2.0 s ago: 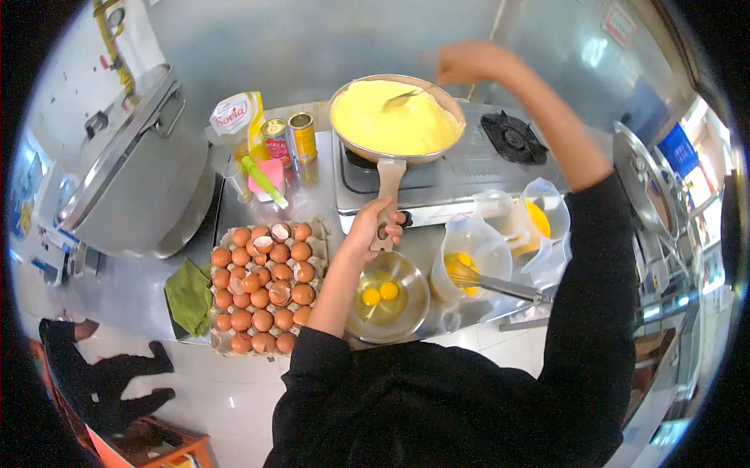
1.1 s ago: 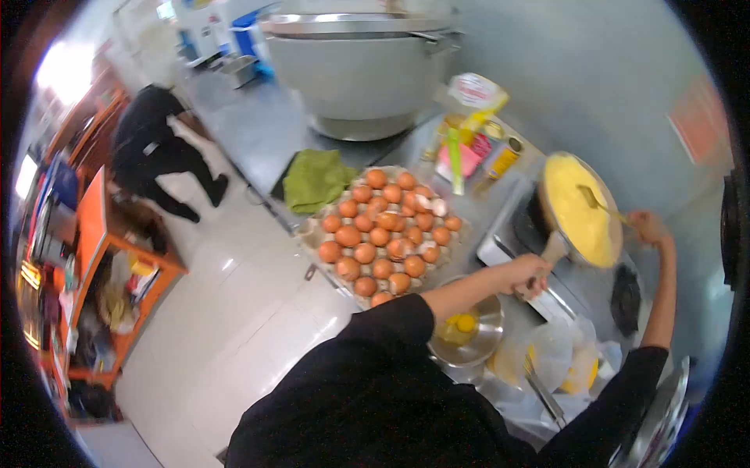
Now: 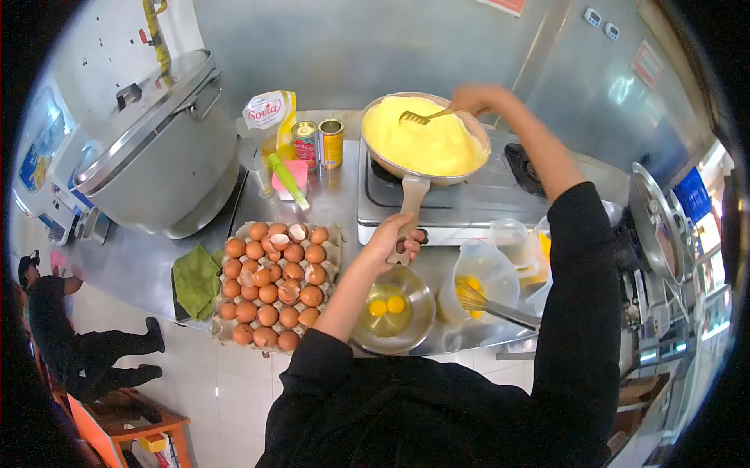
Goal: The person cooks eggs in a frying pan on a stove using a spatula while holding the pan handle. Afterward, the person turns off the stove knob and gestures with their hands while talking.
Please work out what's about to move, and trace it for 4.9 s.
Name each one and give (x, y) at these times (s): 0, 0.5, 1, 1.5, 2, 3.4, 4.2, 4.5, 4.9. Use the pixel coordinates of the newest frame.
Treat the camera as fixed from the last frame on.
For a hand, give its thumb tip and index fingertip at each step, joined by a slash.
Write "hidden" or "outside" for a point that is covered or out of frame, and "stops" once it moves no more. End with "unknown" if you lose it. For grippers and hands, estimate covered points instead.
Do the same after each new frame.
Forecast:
slotted spatula: (424, 117) (431, 156) (399, 121) (430, 140) (404, 119) (446, 113) (428, 119) (473, 145) (450, 137)
right hand: (453, 110)/(463, 113) (498, 132)/(489, 137) (431, 137)/(432, 132) (505, 120)/(499, 126) (438, 137)/(437, 137) (499, 92)/(510, 91) (453, 104)/(457, 103) (531, 114)/(521, 114) (501, 133)/(497, 131)

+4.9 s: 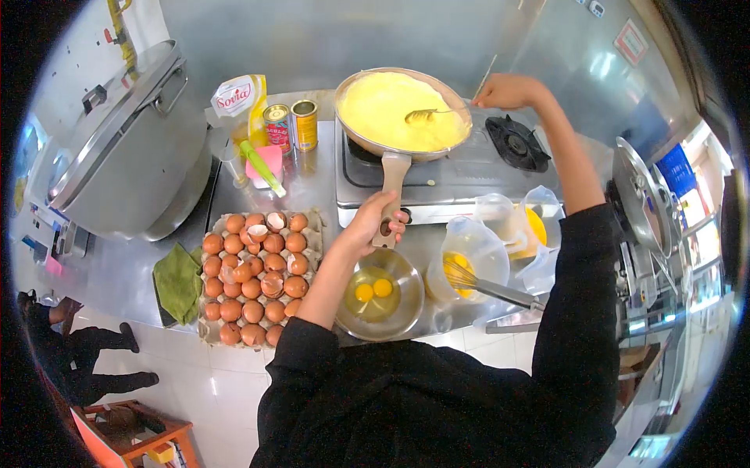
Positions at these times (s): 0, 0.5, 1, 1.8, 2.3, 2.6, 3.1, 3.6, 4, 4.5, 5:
slotted spatula: (431, 112) (415, 85) (449, 118) (456, 111) (426, 95) (420, 81) (435, 92) (406, 80) (436, 86) (418, 126) (398, 96)
right hand: (486, 106)/(480, 105) (468, 57)/(457, 52) (491, 96)/(483, 96) (472, 69)/(478, 61) (440, 122)/(439, 121) (472, 84)/(472, 84) (461, 133)/(462, 134) (471, 104)/(463, 94) (500, 72)/(489, 71) (468, 116)/(465, 116) (422, 97)/(422, 96)

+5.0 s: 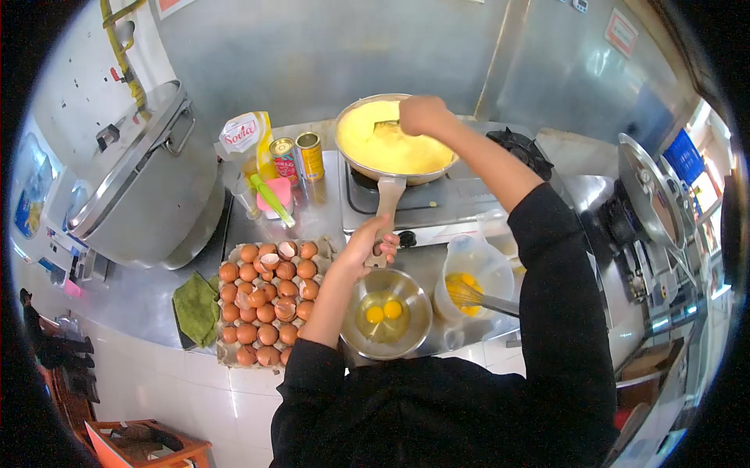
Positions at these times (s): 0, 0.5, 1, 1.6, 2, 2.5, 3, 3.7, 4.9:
slotted spatula: (389, 124) (452, 162) (394, 129) (463, 150) (421, 127) (439, 115) (440, 129) (431, 127) (449, 149)
left hand: (388, 215)/(389, 224) (389, 212)/(391, 222) (389, 215)/(390, 223) (388, 211)/(391, 223) (389, 213)/(391, 225) (404, 221)/(401, 230) (394, 220)/(391, 229) stops
right hand: (411, 123)/(412, 121) (507, 147)/(497, 146) (426, 127)/(420, 127) (518, 134)/(508, 130) (467, 126)/(459, 122) (487, 92)/(479, 85) (455, 119)/(455, 114) (459, 95)/(460, 92) (505, 105)/(498, 107)

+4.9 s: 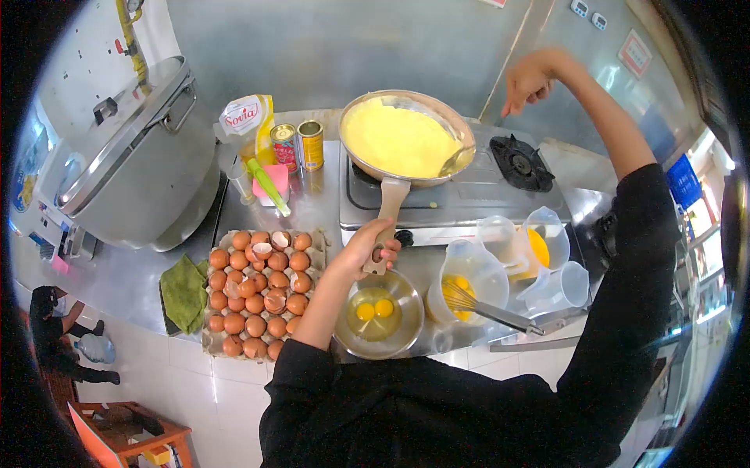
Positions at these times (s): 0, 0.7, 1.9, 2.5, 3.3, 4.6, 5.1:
slotted spatula: (459, 152) (380, 119) (394, 113) (376, 131) (384, 126) (389, 110) (358, 119)
right hand: (521, 115)/(513, 116) (431, 144)/(429, 142) (426, 144)/(426, 144) (442, 141)/(455, 155) (441, 152)/(451, 164) (406, 162)/(413, 164) (381, 171)/(388, 178)

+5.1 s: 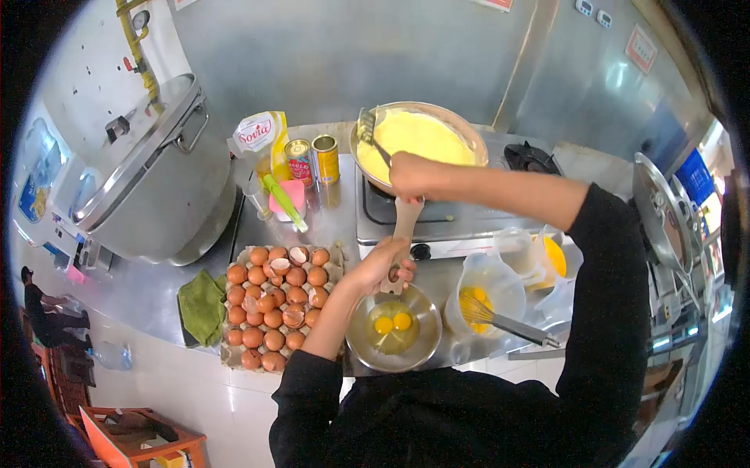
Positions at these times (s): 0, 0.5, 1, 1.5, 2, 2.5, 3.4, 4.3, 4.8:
beige frying pan: (418, 150) (409, 154) (401, 149) (406, 148) (408, 148) (411, 151) (415, 152) (412, 150) (409, 149)
slotted spatula: (371, 137) (379, 123) (363, 126) (365, 121) (394, 114) (421, 137) (407, 134) (413, 139) (460, 153)
left hand: (409, 241)/(405, 246) (407, 242)/(403, 245) (408, 240)/(405, 244) (409, 243)/(403, 247) (412, 244)/(408, 247) (410, 240)/(404, 246) (410, 230)/(407, 236) (407, 227)/(407, 234) (409, 224)/(410, 231)
right hand: (396, 189)/(404, 196) (361, 183)/(359, 183) (346, 181)/(341, 180) (340, 175)/(340, 169) (359, 161)/(362, 160) (490, 133)/(481, 132) (436, 132)/(440, 133) (443, 138)/(450, 139) (526, 135)/(522, 131)

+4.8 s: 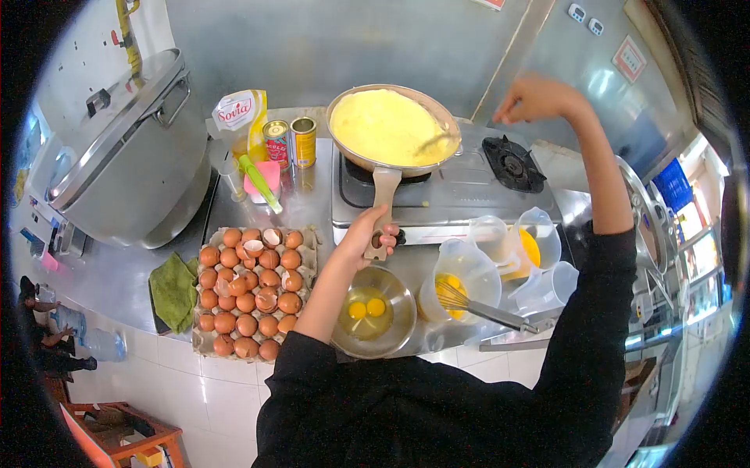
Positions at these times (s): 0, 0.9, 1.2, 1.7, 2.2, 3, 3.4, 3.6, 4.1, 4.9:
slotted spatula: (443, 137) (422, 115) (440, 139) (397, 113) (446, 139) (444, 129) (408, 107) (397, 100) (435, 141) (386, 105)
right hand: (510, 123)/(506, 120) (478, 104)/(471, 98) (496, 124)/(488, 123) (428, 111)/(425, 107) (471, 112)/(471, 104) (466, 92)/(464, 93) (415, 126)/(415, 124) (430, 87)/(430, 88) (504, 110)/(493, 110) (429, 110)/(425, 113)

